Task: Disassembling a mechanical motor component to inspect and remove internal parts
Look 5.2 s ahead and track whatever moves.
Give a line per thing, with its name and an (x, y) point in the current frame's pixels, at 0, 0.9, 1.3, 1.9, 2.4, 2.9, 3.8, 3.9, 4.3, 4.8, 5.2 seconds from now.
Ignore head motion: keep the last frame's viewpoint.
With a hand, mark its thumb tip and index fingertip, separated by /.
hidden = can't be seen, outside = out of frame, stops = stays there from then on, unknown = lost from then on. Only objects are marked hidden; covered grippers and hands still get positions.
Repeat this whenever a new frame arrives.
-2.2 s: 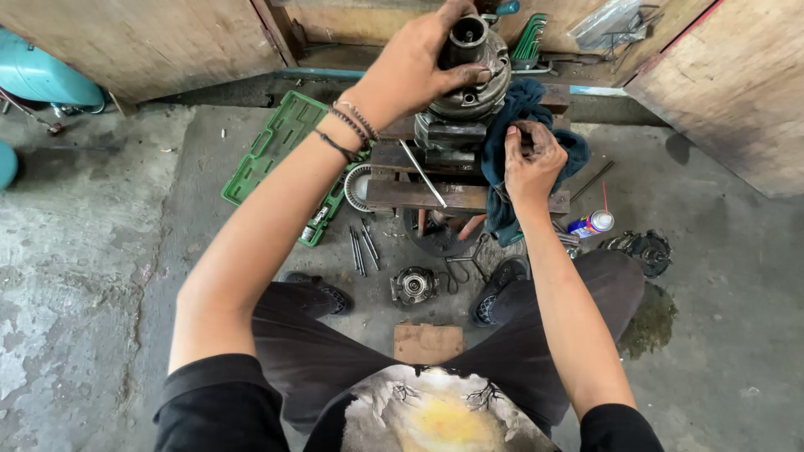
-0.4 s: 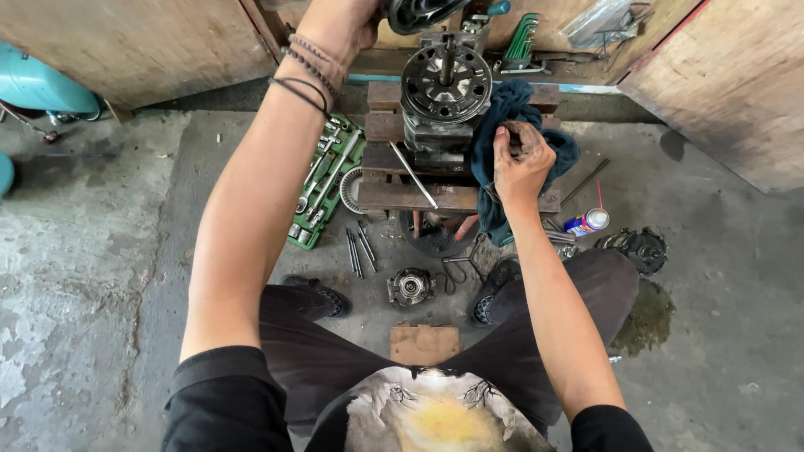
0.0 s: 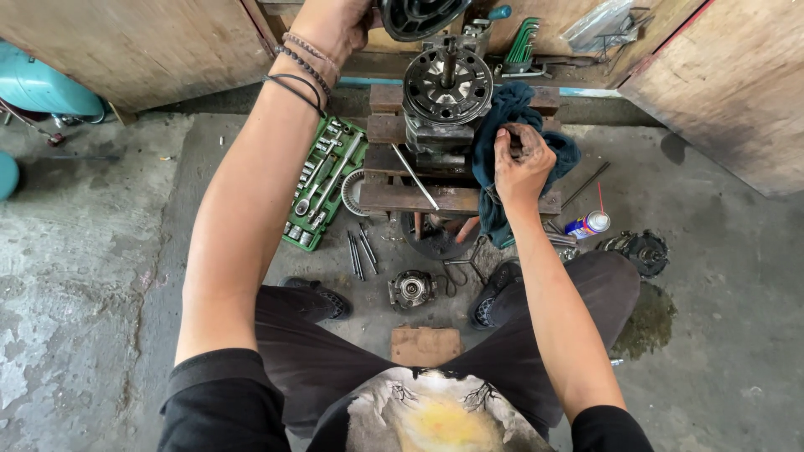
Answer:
round metal housing cover with tubular neck: (422, 15) (448, 22) (449, 31) (451, 45) (453, 59) (459, 62) (449, 67) (448, 71) stops
left hand: (392, 0)/outside (308, 20)/(315, 23) unknown
right hand: (508, 124)/(502, 131) (505, 123)/(505, 136) (504, 123)/(504, 141) (503, 134)/(503, 137) (513, 26)/(485, 47) (507, 52)/(507, 34) (485, 57)/(485, 42) (485, 60)/(482, 48) (479, 68)/(481, 51) (477, 73)/(482, 56) (478, 68)/(489, 57)

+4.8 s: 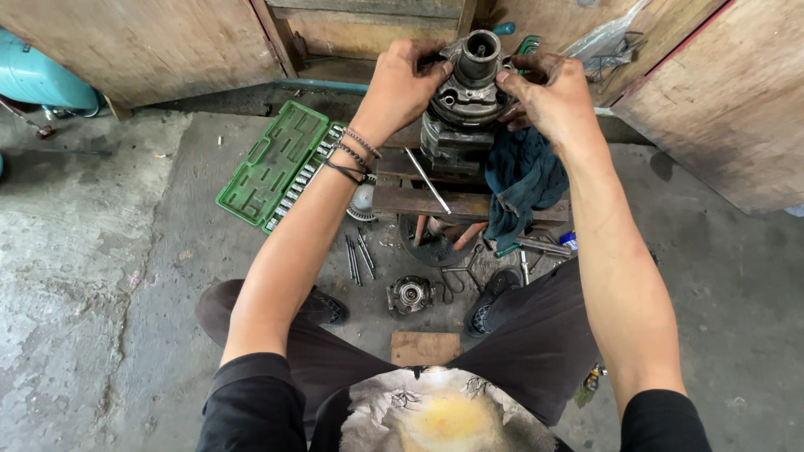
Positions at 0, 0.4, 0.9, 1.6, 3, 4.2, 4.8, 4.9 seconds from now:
left hand: (445, 68)/(440, 47) (446, 66)/(439, 48) (448, 67)/(434, 59) (443, 69)/(435, 52) (448, 65)/(448, 39) (459, 138)/(454, 45) (475, 131)/(437, 53) (458, 117)/(436, 54)
right hand: (502, 78)/(505, 63) (502, 74)/(510, 65) (507, 75)/(508, 74) (501, 77)/(508, 74) (500, 91)/(514, 109) (509, 90)/(518, 98) (504, 77)/(507, 77) (503, 75)/(504, 73)

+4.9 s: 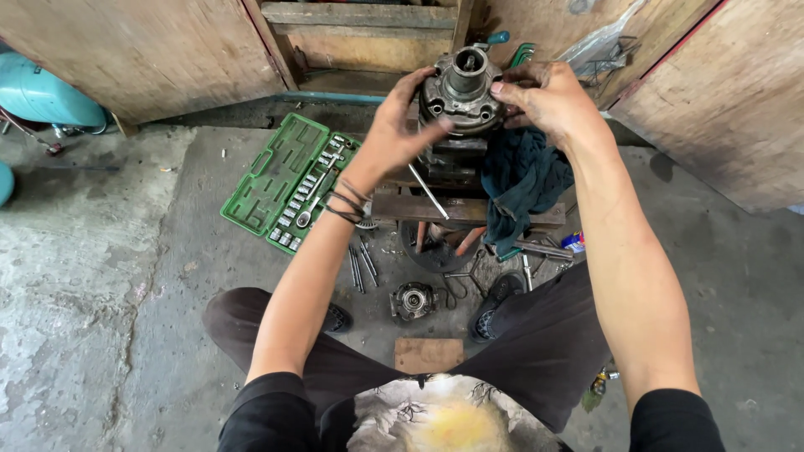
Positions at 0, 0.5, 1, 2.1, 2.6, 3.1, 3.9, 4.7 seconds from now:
round metal housing cover with tubular neck: (464, 93) (463, 94) (464, 96) (467, 95) (469, 100) (470, 103) (474, 106) (466, 103)
left hand: (453, 129)/(431, 69) (437, 111)/(429, 78) (434, 114)/(430, 78) (439, 138)/(433, 77) (442, 142)/(436, 81) (444, 146)/(435, 89) (457, 69)/(472, 59) (450, 149)/(435, 74)
right hand: (496, 88)/(497, 85) (494, 86)/(494, 75) (496, 92)/(492, 78) (465, 142)/(498, 68) (466, 147)/(492, 70) (469, 154)/(493, 75) (500, 53)/(481, 59) (457, 159)/(472, 61)

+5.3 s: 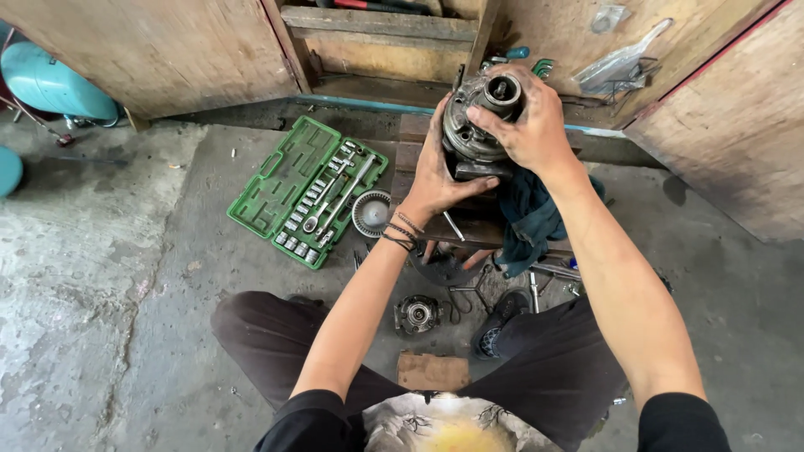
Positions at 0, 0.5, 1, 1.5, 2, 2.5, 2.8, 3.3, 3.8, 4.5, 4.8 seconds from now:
left hand: (494, 183)/(452, 97) (493, 184)/(454, 96) (488, 188)/(453, 96) (487, 187)/(456, 99) (482, 186)/(450, 91) (446, 117)/(446, 115) (452, 82)/(438, 122) (459, 99)/(458, 84) (466, 83)/(455, 93) (459, 98)/(448, 102) (462, 95)/(447, 112)
right hand: (470, 113)/(488, 77) (471, 112)/(482, 90) (465, 114)/(478, 85) (472, 118)/(481, 88) (490, 146)/(491, 64) (547, 86)/(543, 105) (523, 74)/(550, 98) (517, 81)/(531, 129) (506, 71)/(542, 120) (501, 74)/(538, 123) (503, 72)/(531, 121)

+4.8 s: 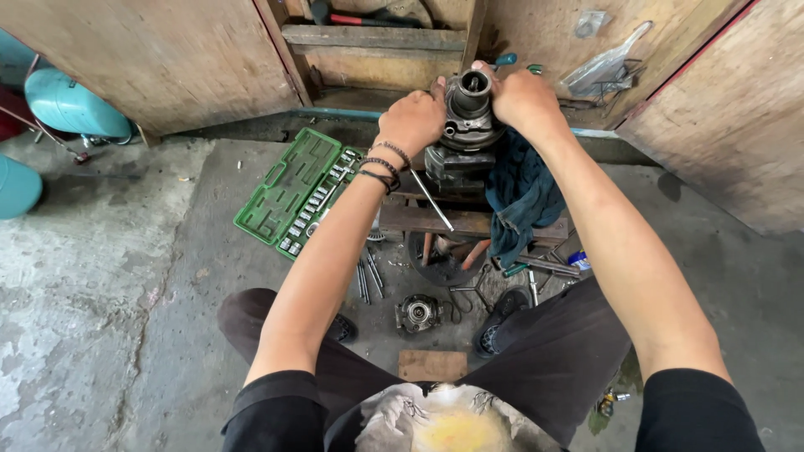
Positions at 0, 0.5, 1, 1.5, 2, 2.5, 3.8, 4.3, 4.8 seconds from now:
left hand: (442, 87)/(431, 105) (441, 84)/(432, 95) (441, 86)/(425, 88) (475, 177)/(432, 86) (491, 167)/(435, 93) (490, 172)/(434, 92) (485, 170)/(435, 95) stops
right hand: (479, 64)/(510, 111) (486, 65)/(503, 104) (490, 67)/(513, 104) (453, 137)/(455, 70) (450, 95)/(462, 83) (453, 96)/(464, 83) (455, 92)/(465, 78) (452, 95)/(466, 83) (451, 103)/(460, 89)

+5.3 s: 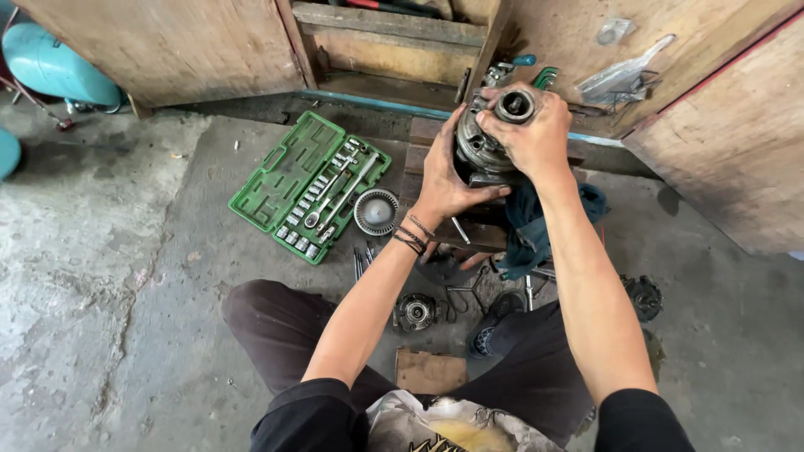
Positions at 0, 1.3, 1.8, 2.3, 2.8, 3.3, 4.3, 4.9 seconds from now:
round metal housing cover with tubular neck: (500, 128) (504, 128) (504, 127) (615, 44) (590, 76) (590, 82) (600, 80) (602, 84)
left hand: (505, 190)/(464, 109) (508, 200)/(467, 108) (504, 196)/(467, 111) (504, 196)/(469, 110) (480, 157)/(475, 116) (488, 158)/(476, 123) (494, 159)/(495, 140) (525, 155)/(512, 92)
right hand: (482, 119)/(492, 107) (480, 119)/(496, 106) (492, 119)/(499, 103) (642, 6)/outside (623, 35)/(605, 23) (638, 37)/(597, 30) (646, 40)/(599, 35) (646, 36)/(598, 37)

